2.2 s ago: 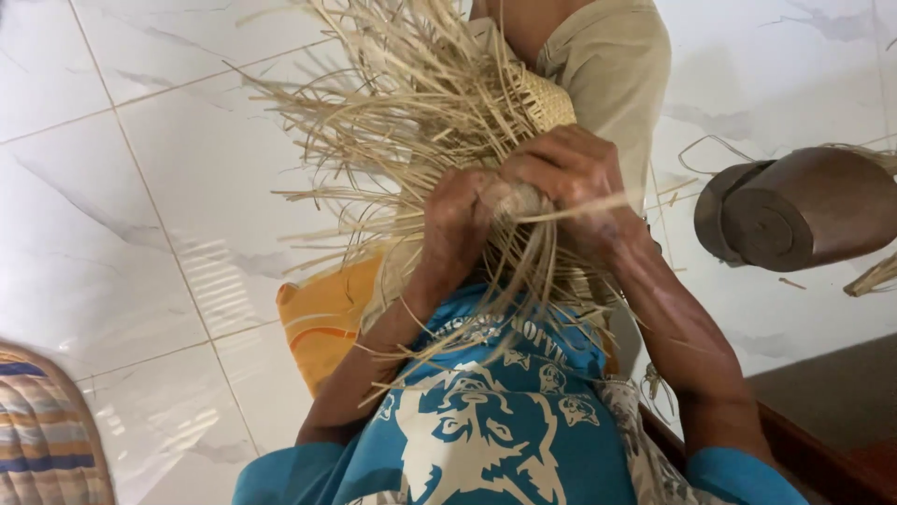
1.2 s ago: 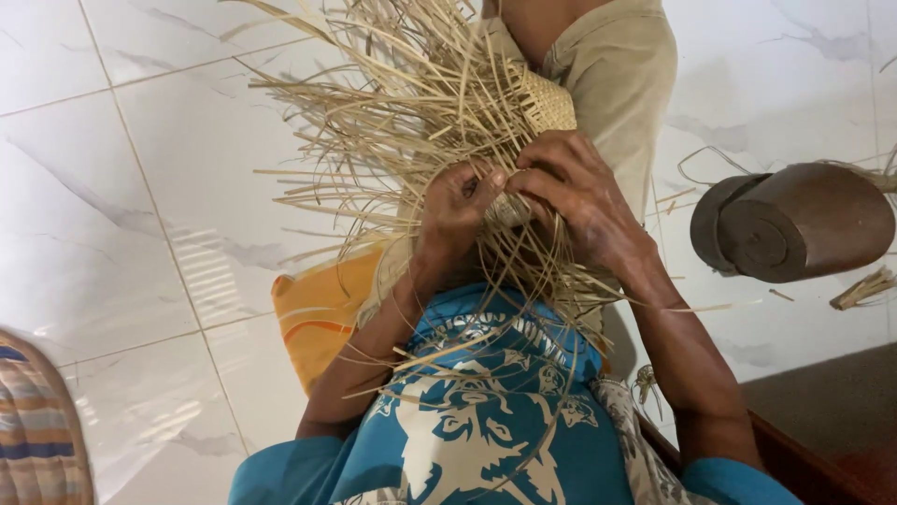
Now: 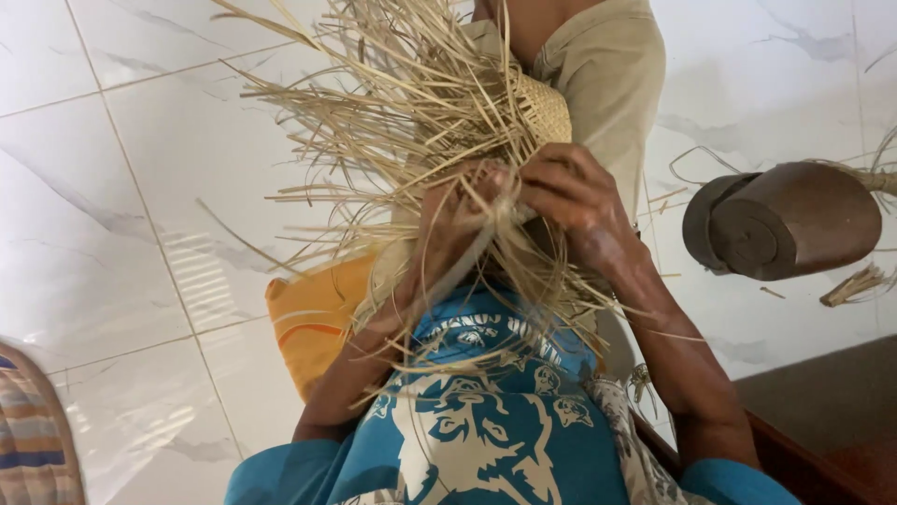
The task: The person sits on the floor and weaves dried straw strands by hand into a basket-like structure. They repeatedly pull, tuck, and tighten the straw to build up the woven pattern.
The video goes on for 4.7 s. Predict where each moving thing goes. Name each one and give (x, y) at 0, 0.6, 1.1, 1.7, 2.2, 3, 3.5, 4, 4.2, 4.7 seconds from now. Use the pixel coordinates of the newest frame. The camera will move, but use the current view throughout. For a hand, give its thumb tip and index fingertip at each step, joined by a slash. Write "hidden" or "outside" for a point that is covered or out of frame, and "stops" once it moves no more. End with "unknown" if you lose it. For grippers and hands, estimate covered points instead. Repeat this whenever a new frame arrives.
left hand: (476, 176)/(495, 190) (508, 178)/(510, 170) (505, 183)/(502, 184) (493, 178)/(508, 172) (523, 187)/(516, 174) (520, 190)/(517, 172) (515, 182)/(520, 165) (526, 173)/(526, 173) (519, 168)/(527, 174) (529, 176)/(527, 183)
right hand: (515, 201)/(515, 197) (514, 175)/(512, 172) (531, 191)/(512, 175) (527, 210)/(525, 196) (529, 178)/(529, 171) (522, 176)/(529, 177) (596, 250)/(526, 185) (524, 169)/(531, 162) (534, 189)/(534, 193) (523, 149)/(534, 154)

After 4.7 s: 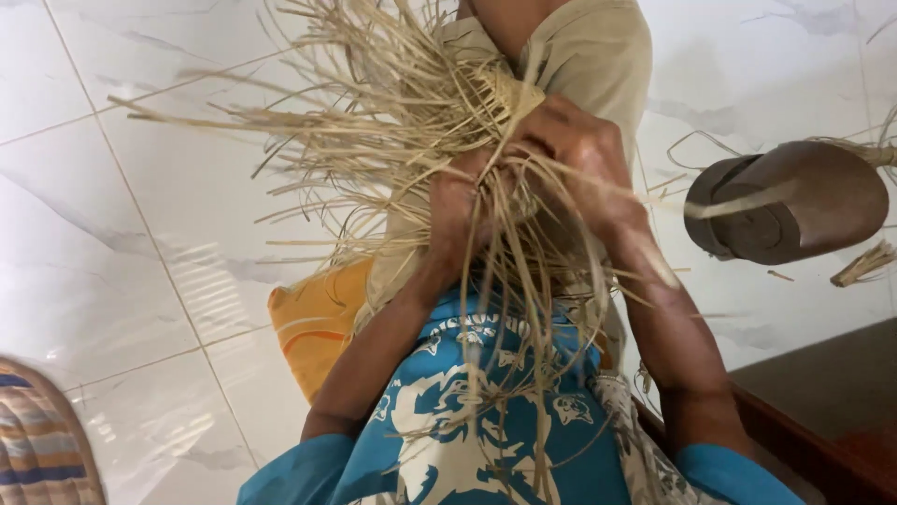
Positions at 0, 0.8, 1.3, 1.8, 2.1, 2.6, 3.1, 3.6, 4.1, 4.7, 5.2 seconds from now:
partly woven straw basket: (481, 126) (483, 128) (480, 137) (483, 154) (476, 148) (478, 142) (484, 138) (485, 130) (482, 128) (489, 134) (483, 143)
left hand: (516, 174)/(514, 181) (500, 172)/(509, 166) (505, 147)/(510, 132) (495, 113)/(467, 96) (334, 65)/(335, 75) (489, 162)/(448, 164) (509, 127)/(499, 145) (531, 128)/(495, 149) (515, 151)/(507, 139) (523, 135)/(483, 170) (499, 160)/(475, 185)
right hand: (507, 147)/(518, 152) (508, 203)/(496, 206) (549, 202)/(550, 201) (473, 232)/(509, 181) (486, 233)/(509, 183) (483, 238)/(499, 188) (527, 217)/(510, 183) (533, 140)/(511, 122) (539, 129)/(534, 125) (431, 234)/(440, 232) (398, 272)/(408, 271)

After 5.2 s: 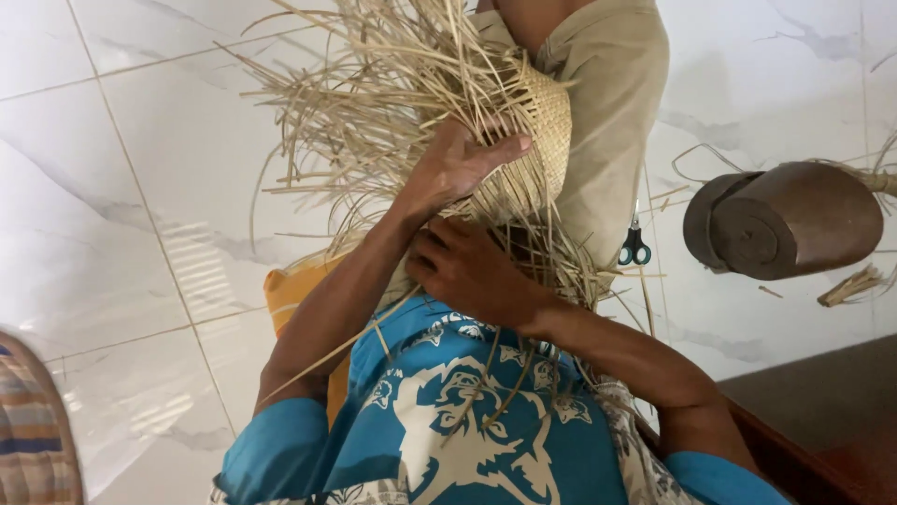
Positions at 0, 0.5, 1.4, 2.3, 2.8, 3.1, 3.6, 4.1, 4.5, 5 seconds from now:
partly woven straw basket: (502, 137) (482, 138) (475, 131) (476, 124) (489, 124) (486, 128) (484, 127) (482, 130) (479, 128) (487, 134)
left hand: (516, 156)/(489, 180) (461, 196)/(456, 182) (471, 178)/(471, 177) (457, 188)/(463, 186) (489, 168)/(494, 163) (478, 172)/(477, 169) (486, 176)/(478, 186) (476, 169)/(479, 182) (487, 166)/(478, 169) (498, 170)/(488, 186)
right hand: (407, 261)/(417, 260) (417, 263)/(412, 256) (498, 187)/(495, 164) (490, 156)/(474, 146) (487, 173)/(485, 161) (494, 182)/(495, 178) (472, 159)/(482, 151) (487, 193)/(496, 186) (474, 176)/(487, 162) (494, 190)/(500, 182)

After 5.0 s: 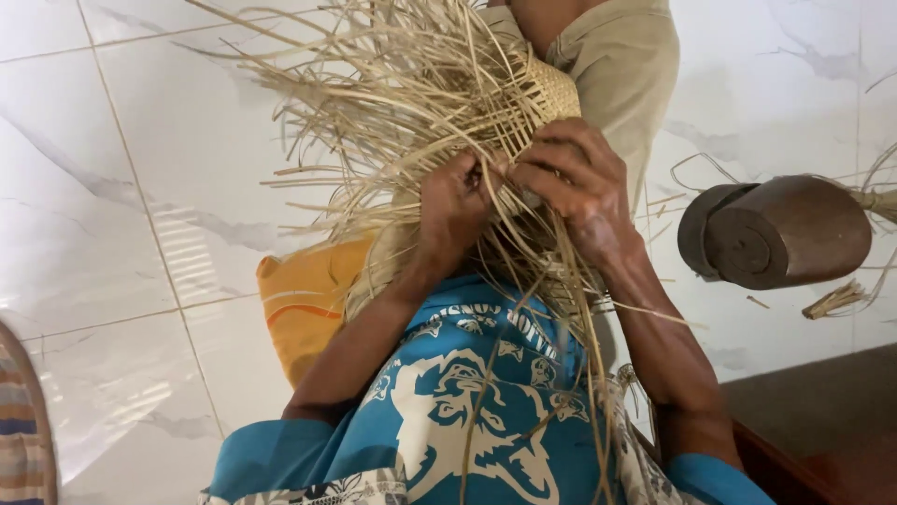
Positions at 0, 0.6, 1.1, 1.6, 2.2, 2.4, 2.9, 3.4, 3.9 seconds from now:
left hand: (512, 163)/(501, 180) (505, 172)/(505, 172) (512, 162)/(501, 179) (511, 165)/(510, 168) (516, 179)/(512, 177) (511, 170)/(497, 162) (520, 166)/(511, 190) (521, 166)/(525, 170) (512, 180)/(516, 184)
right hand: (510, 182)/(516, 175) (522, 167)/(513, 155) (517, 188)/(512, 178) (514, 182)/(514, 181) (524, 175)/(519, 161) (519, 174)/(526, 167) (530, 202)/(527, 202) (532, 166)/(526, 158) (534, 183)/(526, 175)

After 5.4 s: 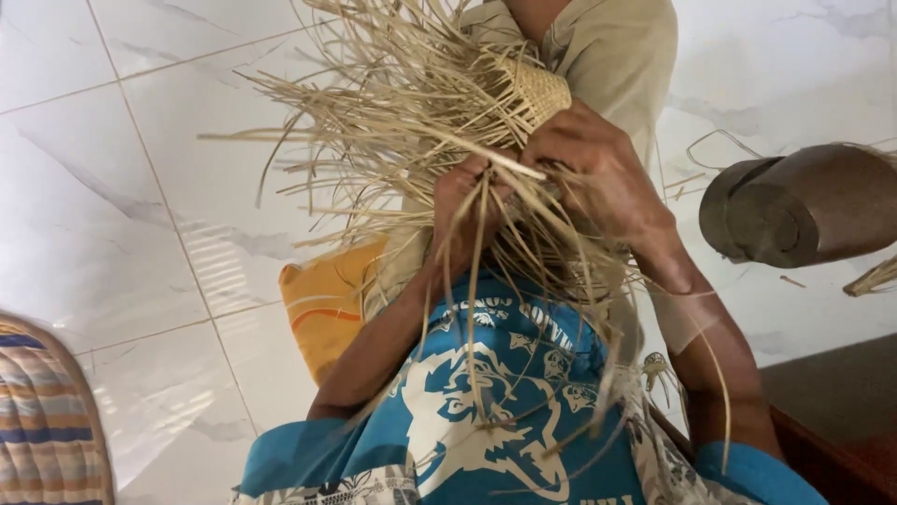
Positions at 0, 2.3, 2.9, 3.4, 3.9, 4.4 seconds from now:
left hand: (523, 176)/(518, 168) (502, 180)/(525, 162) (526, 158)/(522, 166) (530, 132)/(531, 137) (483, 108)/(477, 122) (452, 111)/(455, 133)
right hand: (517, 179)/(525, 176) (542, 136)/(543, 132) (551, 173)/(556, 185) (619, 177)/(602, 237) (489, 252)/(495, 247) (548, 231)/(531, 204)

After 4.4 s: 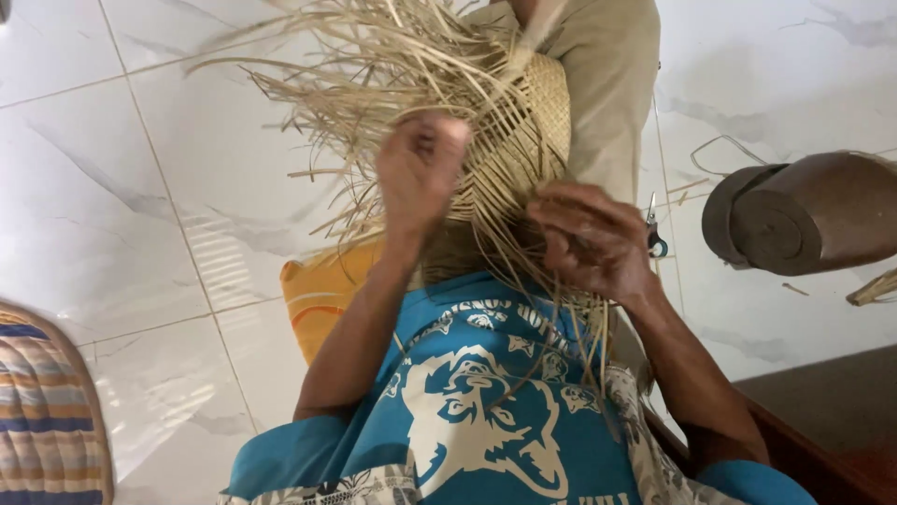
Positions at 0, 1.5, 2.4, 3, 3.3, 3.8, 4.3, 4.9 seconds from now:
left hand: (458, 116)/(460, 137) (529, 139)/(502, 115) (521, 145)/(508, 171) (495, 191)/(485, 188) (488, 192)/(486, 191) (476, 189)/(481, 196) (488, 192)/(488, 199) (497, 193)/(496, 188)
right hand: (551, 237)/(534, 210) (710, 62)/(726, 50) (557, 143)/(533, 136) (581, 140)/(556, 113) (564, 166)/(506, 153) (525, 192)/(484, 185) (482, 182)/(493, 176) (487, 175)/(492, 170)

